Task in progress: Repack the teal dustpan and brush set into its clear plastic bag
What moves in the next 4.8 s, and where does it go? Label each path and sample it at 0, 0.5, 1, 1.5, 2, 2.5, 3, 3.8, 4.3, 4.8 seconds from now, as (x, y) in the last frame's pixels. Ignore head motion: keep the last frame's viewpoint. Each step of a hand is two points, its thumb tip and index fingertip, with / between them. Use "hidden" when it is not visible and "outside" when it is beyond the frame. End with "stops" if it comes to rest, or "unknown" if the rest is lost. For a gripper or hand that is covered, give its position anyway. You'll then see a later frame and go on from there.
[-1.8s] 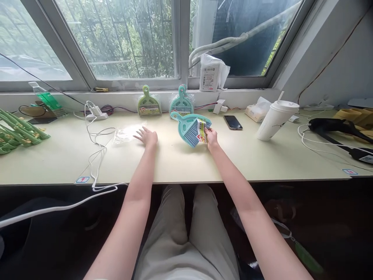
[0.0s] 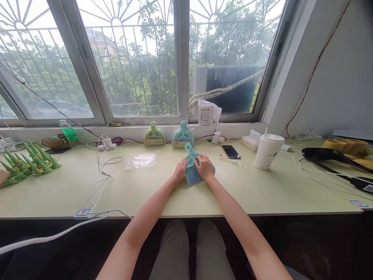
teal dustpan: (197, 166) (182, 163) (182, 167) (182, 167) (184, 168) (185, 167) (188, 166) (202, 172) (202, 171) (198, 175)
small teal hand brush: (192, 169) (211, 159) (213, 170) (214, 171) (216, 171) (216, 171) (213, 171) (201, 171) (201, 171) (197, 176)
left hand: (188, 159)/(191, 159) (172, 158)/(173, 158) (167, 161)/(169, 162) (168, 162)/(169, 164) (171, 161)/(169, 166) (171, 163)/(171, 168) (177, 165)/(176, 171) (188, 168)/(192, 168) (188, 170)/(191, 171) (187, 163)/(190, 165)
right hand: (194, 160)/(194, 161) (218, 153)/(212, 155) (209, 164)/(211, 164) (209, 167)/(208, 164) (211, 167)/(210, 163) (211, 167)/(210, 163) (207, 165)/(207, 162) (195, 168)/(195, 165) (195, 170)/(194, 166) (192, 167)/(193, 163)

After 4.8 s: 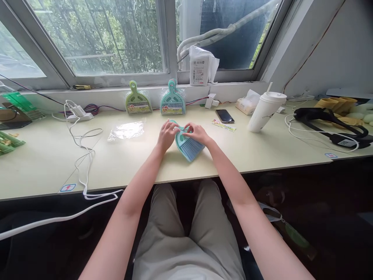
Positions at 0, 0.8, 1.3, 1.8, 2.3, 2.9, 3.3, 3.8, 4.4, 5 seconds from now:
teal dustpan: (189, 142) (191, 136) (174, 126) (169, 126) (176, 128) (178, 125) (178, 125) (176, 123) (180, 123) (182, 124)
small teal hand brush: (188, 144) (187, 139) (174, 128) (169, 127) (176, 129) (177, 125) (177, 125) (175, 123) (179, 124) (181, 124)
clear plastic bag: (126, 131) (126, 131) (126, 131) (126, 131) (126, 131) (126, 131) (126, 131) (126, 131) (126, 133) (140, 128)
colorful paper label card: (224, 126) (224, 126) (223, 127) (200, 130) (194, 122) (182, 135) (182, 129) (182, 128) (184, 128) (185, 128)
left hand: (177, 131)/(180, 133) (185, 132)/(187, 129) (172, 129)/(169, 125) (166, 129)/(162, 124) (172, 129)/(170, 126) (177, 134)/(173, 125) (176, 132)/(173, 123) (174, 130)/(173, 120) (145, 137)/(149, 129) (147, 134)/(153, 131)
right hand: (183, 134)/(184, 130) (184, 127)/(187, 123) (211, 127)/(216, 123) (191, 135)/(191, 133) (194, 119)/(193, 114) (176, 129)/(179, 121) unknown

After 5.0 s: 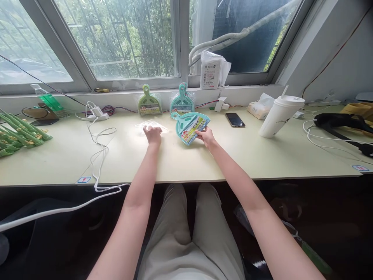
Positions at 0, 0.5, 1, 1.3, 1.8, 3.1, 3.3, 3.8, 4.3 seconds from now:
teal dustpan: (191, 126) (190, 128) (185, 134) (187, 134) (186, 132) (192, 114) (192, 113) (194, 115) (194, 118)
small teal hand brush: (189, 126) (189, 128) (184, 134) (187, 134) (185, 132) (192, 115) (191, 115) (193, 115) (194, 119)
clear plastic bag: (150, 128) (164, 132) (153, 131) (153, 131) (164, 125) (183, 110) (183, 109) (187, 111) (188, 115)
colorful paper label card: (194, 130) (193, 131) (190, 136) (192, 135) (190, 134) (197, 121) (196, 122) (197, 123) (198, 124)
left hand: (156, 134)/(162, 131) (166, 132)/(168, 131) (161, 134)/(163, 134) (159, 130)/(162, 130) (169, 129)/(172, 128) (186, 123)/(191, 121) (187, 126)/(187, 120) (192, 129)/(190, 121) (190, 129)/(190, 123)
right hand: (195, 131)/(198, 126) (195, 132)/(198, 127) (192, 136)/(193, 131) (194, 136)/(195, 131) (191, 134)/(193, 130) (197, 124)/(203, 120) (196, 124)/(202, 121) stops

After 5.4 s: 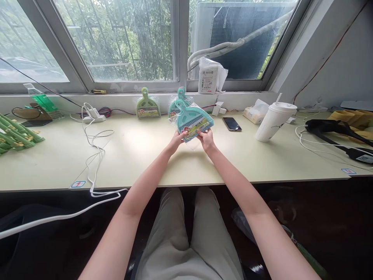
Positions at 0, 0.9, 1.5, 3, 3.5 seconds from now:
teal dustpan: (192, 121) (191, 121) (183, 124) (185, 127) (188, 125)
small teal hand brush: (192, 122) (191, 122) (183, 125) (185, 128) (188, 126)
clear plastic bag: (189, 120) (190, 121) (184, 125) (185, 127) (187, 125)
colorful paper label card: (196, 128) (195, 128) (185, 131) stops
left hand: (189, 131)/(188, 126) (186, 132)/(187, 129) (175, 130)/(177, 128) (181, 142)/(183, 134) (179, 130)/(181, 128)
right hand: (196, 129)/(202, 125) (195, 130)/(200, 125) (205, 127)/(200, 129) (202, 127)/(200, 128) (200, 130)/(202, 126)

